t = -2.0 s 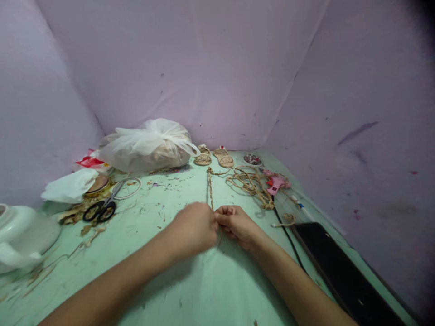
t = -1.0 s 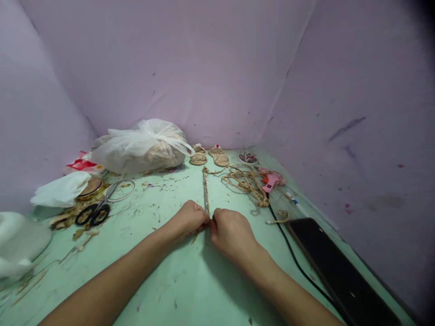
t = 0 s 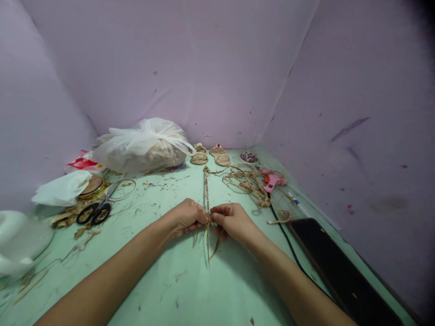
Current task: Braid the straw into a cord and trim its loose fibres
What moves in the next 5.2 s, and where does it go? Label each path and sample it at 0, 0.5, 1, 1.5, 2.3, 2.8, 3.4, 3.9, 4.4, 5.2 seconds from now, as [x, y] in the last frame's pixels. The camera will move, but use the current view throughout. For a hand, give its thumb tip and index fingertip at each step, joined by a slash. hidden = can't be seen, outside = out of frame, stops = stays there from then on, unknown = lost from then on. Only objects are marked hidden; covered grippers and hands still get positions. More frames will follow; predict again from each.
left hand: [207, 222]/[203, 222] [203, 225]/[203, 228] [214, 239]/[213, 243] [208, 252]/[193, 240] [128, 195]/[134, 183] [215, 223]/[216, 226] [209, 224]/[209, 227] [213, 226]/[210, 229] [213, 226]/[209, 228] [206, 228]/[206, 231]
right hand: [213, 216]/[210, 217] [209, 221]/[211, 225] [211, 223]/[215, 222] [215, 216]/[219, 220] [213, 219]/[218, 222] [215, 224]/[215, 221] [217, 226]/[214, 221] [225, 231]/[221, 235] [221, 245]/[220, 250] [213, 225]/[215, 226]

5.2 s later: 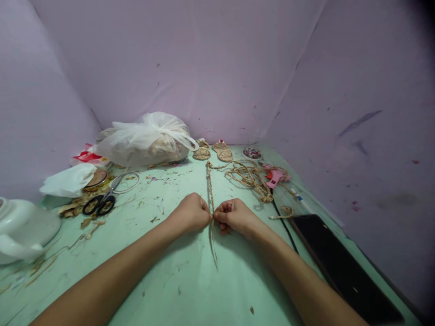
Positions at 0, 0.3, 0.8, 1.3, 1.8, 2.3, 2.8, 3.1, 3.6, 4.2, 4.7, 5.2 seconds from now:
left hand: [207, 221]/[207, 224] [216, 229]/[215, 234] [209, 215]/[213, 215] [210, 222]/[209, 223] [211, 222]/[209, 223] [209, 222]/[209, 223] [207, 225]/[206, 227] [204, 224]/[204, 227] [215, 235]/[210, 239] [212, 218]/[210, 220] [214, 219]/[207, 221] [214, 221]/[210, 227]
right hand: [214, 219]/[216, 220] [215, 219]/[217, 218] [215, 219]/[215, 217] [220, 221]/[215, 222] [221, 235]/[219, 240] [213, 219]/[214, 224] [215, 223]/[214, 224] [213, 221]/[214, 222] [215, 222]/[214, 223] [213, 219]/[213, 219] [212, 219]/[214, 222] [220, 228]/[222, 234]

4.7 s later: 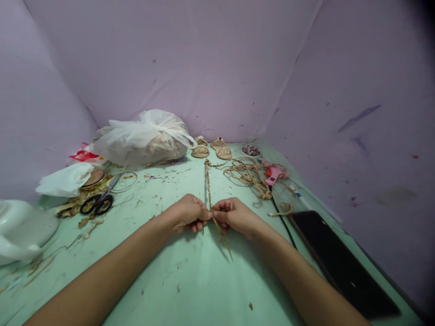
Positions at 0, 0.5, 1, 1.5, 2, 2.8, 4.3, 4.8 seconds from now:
left hand: [213, 217]/[206, 219] [213, 219]/[209, 224] [212, 220]/[210, 221] [208, 221]/[209, 224] [210, 225]/[208, 230] [204, 211]/[207, 210] [209, 223]/[211, 223] [206, 227]/[207, 233]
right hand: [211, 216]/[213, 219] [219, 225]/[221, 232] [223, 225]/[225, 230] [213, 218]/[212, 222] [213, 220]/[215, 220] [213, 218]/[216, 219] [217, 214]/[216, 218] [214, 221]/[215, 222]

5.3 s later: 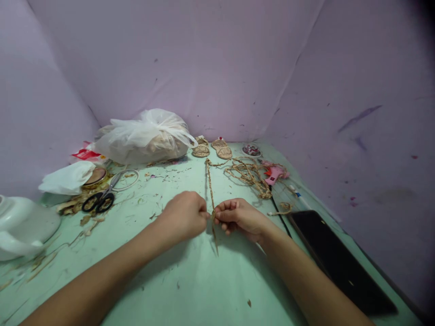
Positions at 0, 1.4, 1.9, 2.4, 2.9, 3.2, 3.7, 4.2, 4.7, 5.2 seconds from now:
braided straw cord: [211, 193] [195, 163] [193, 170] [191, 170] [195, 169] [196, 169] [200, 165] [200, 168] [201, 165] [203, 164]
left hand: [205, 217]/[203, 225] [187, 171]/[185, 174] [166, 169]/[168, 166] [172, 169]/[181, 164] [161, 163]/[174, 155] [170, 169]/[176, 167] [175, 181]/[179, 184] [188, 183]/[189, 188] [196, 171]/[193, 175] [199, 169]/[197, 174]
right hand: [216, 219]/[215, 218] [183, 172]/[186, 184] [189, 176]/[187, 181] [187, 176]/[187, 181] [190, 176]/[190, 181] [191, 175]/[190, 181] [196, 167]/[195, 173] [191, 188]/[197, 196] [196, 167]/[196, 174] [200, 163]/[203, 163]

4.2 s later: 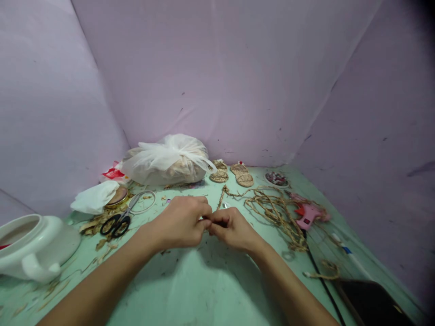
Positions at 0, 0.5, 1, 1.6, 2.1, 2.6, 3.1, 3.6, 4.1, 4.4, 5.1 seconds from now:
left hand: [206, 222]/[206, 227] [215, 206]/[211, 210] [218, 204]/[216, 210] [212, 202]/[215, 204] [216, 199]/[217, 203] [212, 196]/[217, 197] [211, 200]/[221, 193] [219, 205]/[216, 207] [212, 210]/[212, 215] [211, 213]/[211, 218] [213, 210]/[214, 211]
right hand: [208, 227]/[214, 238] [215, 204]/[215, 210] [220, 198]/[222, 196] [215, 202]/[220, 204] [216, 202]/[218, 204] [218, 205]/[220, 204] [216, 208]/[220, 208] [217, 206]/[219, 205] [213, 211]/[218, 210] stops

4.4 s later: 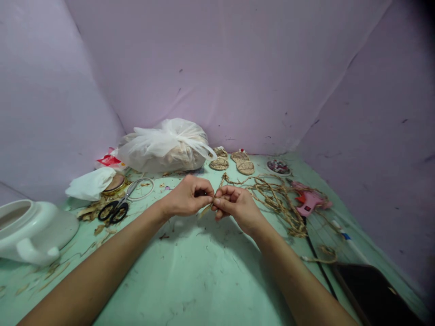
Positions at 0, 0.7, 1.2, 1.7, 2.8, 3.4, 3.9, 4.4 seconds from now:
braided straw cord: [219, 188] [220, 187] [221, 186] [222, 187] [221, 187] [215, 197] [214, 201] [240, 217]
left hand: [210, 200]/[210, 205] [212, 197]/[213, 197] [212, 191]/[210, 195] [207, 186]/[207, 189] [207, 188]/[208, 191] [194, 164]/[190, 172] [204, 191]/[203, 198] [202, 192]/[202, 198]
right hand: [212, 200]/[217, 199] [216, 199]/[220, 197] [216, 192]/[214, 195] [217, 193]/[217, 192] [215, 194]/[216, 198] [199, 234]/[193, 227] [225, 168]/[229, 174] [225, 178]/[228, 177]

